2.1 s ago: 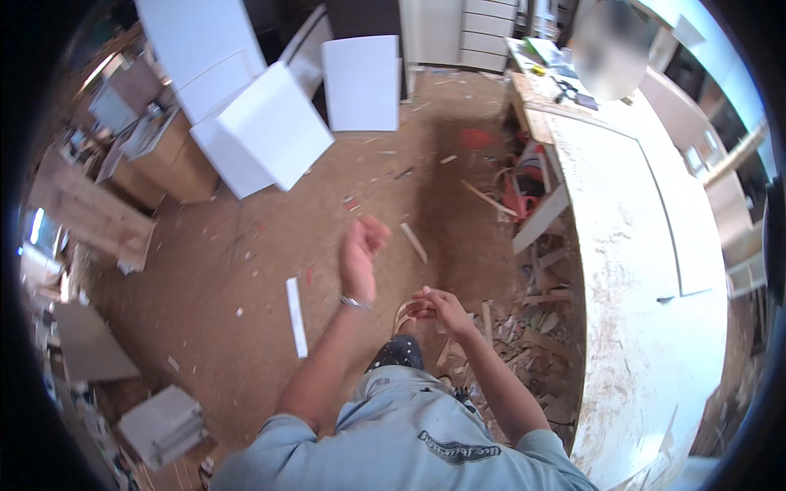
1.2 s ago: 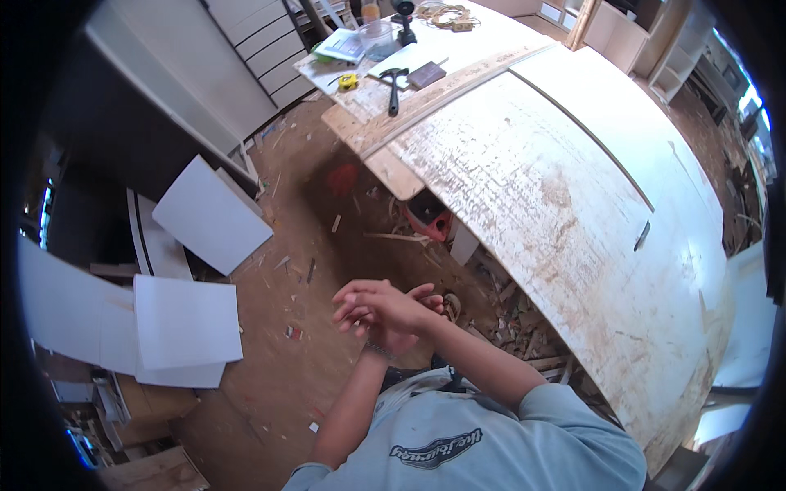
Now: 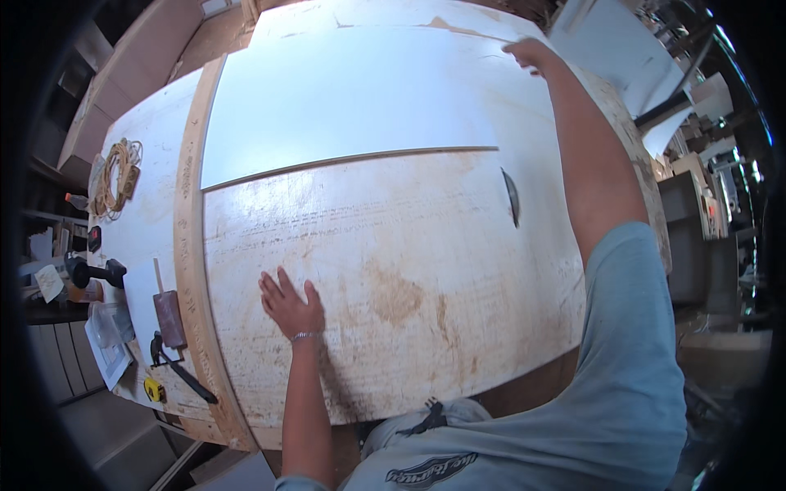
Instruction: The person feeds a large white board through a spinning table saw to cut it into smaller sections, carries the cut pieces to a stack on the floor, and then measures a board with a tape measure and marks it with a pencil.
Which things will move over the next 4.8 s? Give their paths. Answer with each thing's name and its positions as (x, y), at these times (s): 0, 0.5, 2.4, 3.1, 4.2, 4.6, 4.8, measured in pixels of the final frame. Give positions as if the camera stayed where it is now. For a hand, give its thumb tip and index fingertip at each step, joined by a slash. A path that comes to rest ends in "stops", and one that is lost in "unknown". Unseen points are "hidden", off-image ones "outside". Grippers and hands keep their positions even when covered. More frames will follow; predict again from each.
white laminated board: (356, 96) (338, 127) (451, 243) (477, 369) (324, 490) outside outside
left hand: (304, 287)/(275, 273) (304, 291)/(276, 273) (280, 365)/(299, 343) (404, 490)/(412, 471) outside outside outside
right hand: (492, 47)/(503, 51) (460, 85)/(478, 89) (529, 483)/(548, 453) (569, 485)/(569, 466) outside outside outside

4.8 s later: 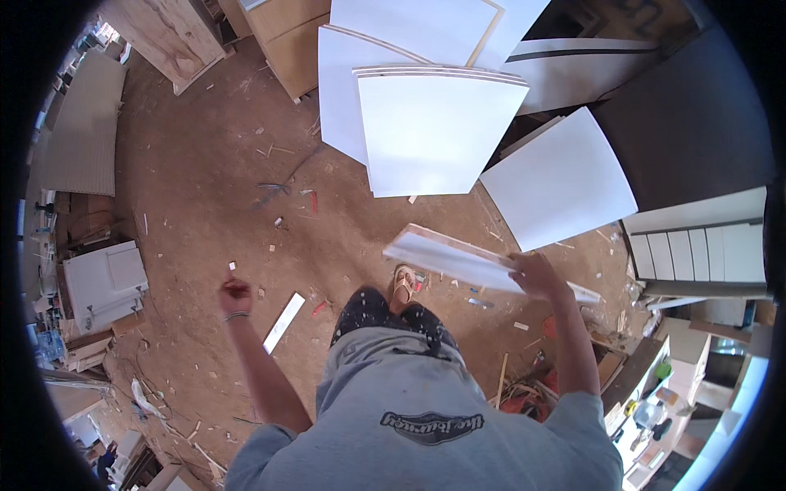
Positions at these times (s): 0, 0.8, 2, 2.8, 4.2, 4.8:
white laminated board: (473, 265) (440, 114) (467, 179) (488, 227) (542, 410) (510, 462)
stack of white boards: (432, 130) (432, 130) (414, 208) (435, 237) (494, 379) (469, 409)
left hand: (223, 275)/(224, 268) (386, 100)/(377, 87) (417, 178)/(419, 153) (449, 192)/(474, 178) (568, 386)/(568, 402) (535, 442)/(534, 453)
right hand: (509, 275)/(507, 259) (462, 121)/(454, 119) (490, 172)/(482, 149) (510, 267)/(518, 239) (514, 430)/(528, 436) (483, 475)/(493, 479)

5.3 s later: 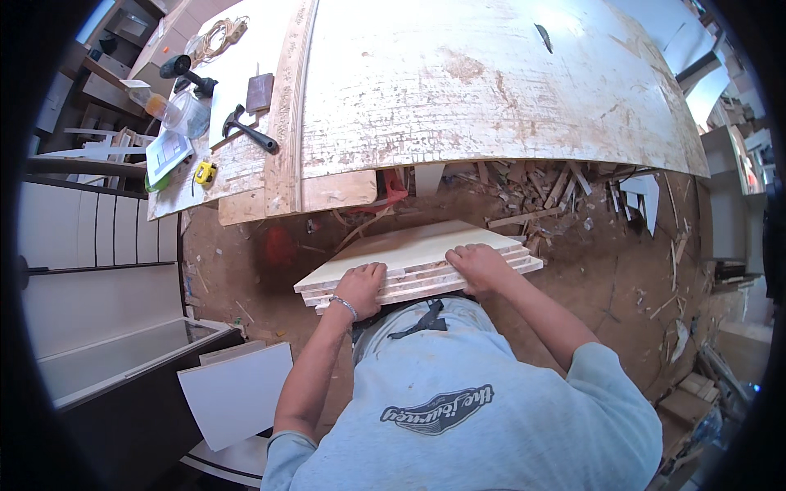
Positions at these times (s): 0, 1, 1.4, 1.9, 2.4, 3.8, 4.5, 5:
white laminated board: (425, 287) (391, 258) (385, 245) (378, 240) (375, 237) (375, 240) stops
stack of white boards: (415, 261) (369, 249) (365, 234) (361, 226) (359, 223) (353, 224) stops
yellow tape measure: (205, 173) (205, 173) (205, 173) (205, 173) (205, 173) (205, 173) (212, 170) (201, 280)
left hand: (375, 300)/(382, 271) (339, 272)/(345, 245) (337, 258)/(336, 224) (345, 267)/(322, 235) unknown
right hand: (467, 282)/(455, 259) (420, 256)/(408, 222) (411, 244)/(402, 209) (402, 237)/(392, 202) (397, 234)/(390, 198) (393, 229)/(385, 198) (214, 189)/(205, 172) (204, 294)/(203, 274)

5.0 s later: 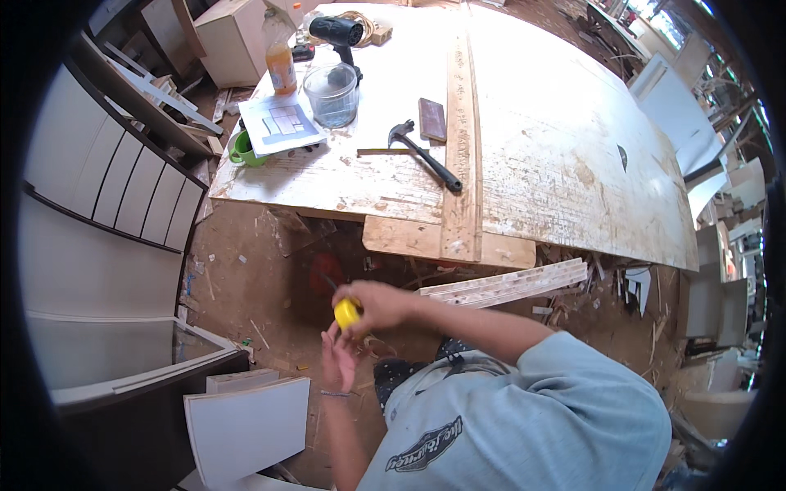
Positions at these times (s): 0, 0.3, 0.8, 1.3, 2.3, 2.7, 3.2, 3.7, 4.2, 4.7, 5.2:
yellow tape measure: (348, 314) (440, 361) (505, 377) (547, 416) (548, 315) (481, 335) (481, 315) (513, 307) (509, 290) (525, 293) (552, 343)
left hand: (323, 333)/(341, 322) (413, 345)/(430, 345) (474, 383)/(484, 376) outside/(457, 488) (531, 411)/(529, 408) (542, 403)/(539, 398) (545, 393)/(543, 389) (532, 394)/(531, 390) (535, 396)/(532, 392) (534, 396)/(533, 392) (494, 455)/(483, 439)
right hand: (350, 333)/(339, 304) (447, 364)/(436, 342) (504, 388)/(488, 373) (545, 420)/(527, 416) (534, 332)/(532, 307) (477, 341)/(474, 328) (478, 318)/(477, 305) (506, 322)/(497, 301) (517, 295)/(493, 283) (523, 309)/(513, 286) (547, 352)/(528, 348)

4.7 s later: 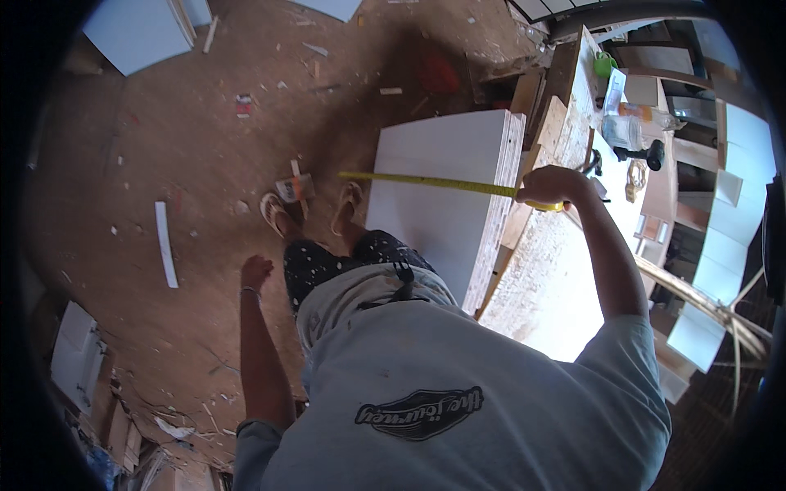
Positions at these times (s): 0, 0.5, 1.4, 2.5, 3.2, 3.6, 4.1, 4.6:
yellow tape measure: (544, 203) (440, 242) (407, 133) (513, 147) (577, 90) (581, 72) (587, 108) (584, 127)
left hand: (263, 254)/(266, 254) (244, 147)/(264, 145) (373, 88)/(377, 106) (503, 113)/(499, 116) (575, 77)/(566, 73) (579, 59)/(574, 62) (579, 71)/(574, 65) (558, 23)/(547, 24)
right hand: (517, 201)/(528, 201) (427, 238)/(418, 220) (395, 120)/(419, 106) (553, 153)/(539, 129) (594, 87)/(579, 85) (589, 64)/(586, 76) (588, 100)/(587, 110) (582, 123)/(589, 132)

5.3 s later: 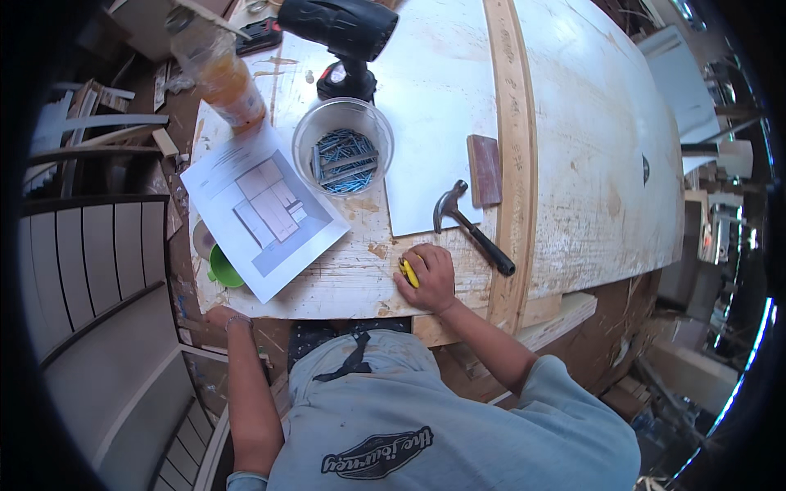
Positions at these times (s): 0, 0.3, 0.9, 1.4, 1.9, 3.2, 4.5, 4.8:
yellow tape measure: (410, 273) (411, 275) (408, 266) (408, 267) (407, 265) (406, 260) (405, 255) (419, 270)
left hand: (201, 314)/(205, 296) (204, 319)/(206, 302) (196, 313)/(200, 296) (198, 315)/(200, 297) (195, 313)/(197, 296) (202, 311)/(203, 290) (288, 307)/(283, 298) (312, 301)/(303, 289)
right hand: (402, 274)/(407, 256) (407, 278)/(406, 259) (399, 270)/(407, 251) (400, 268)/(407, 251) (402, 265)/(407, 250) (398, 260)/(407, 244) (397, 258)/(411, 241) (408, 277)/(433, 256)

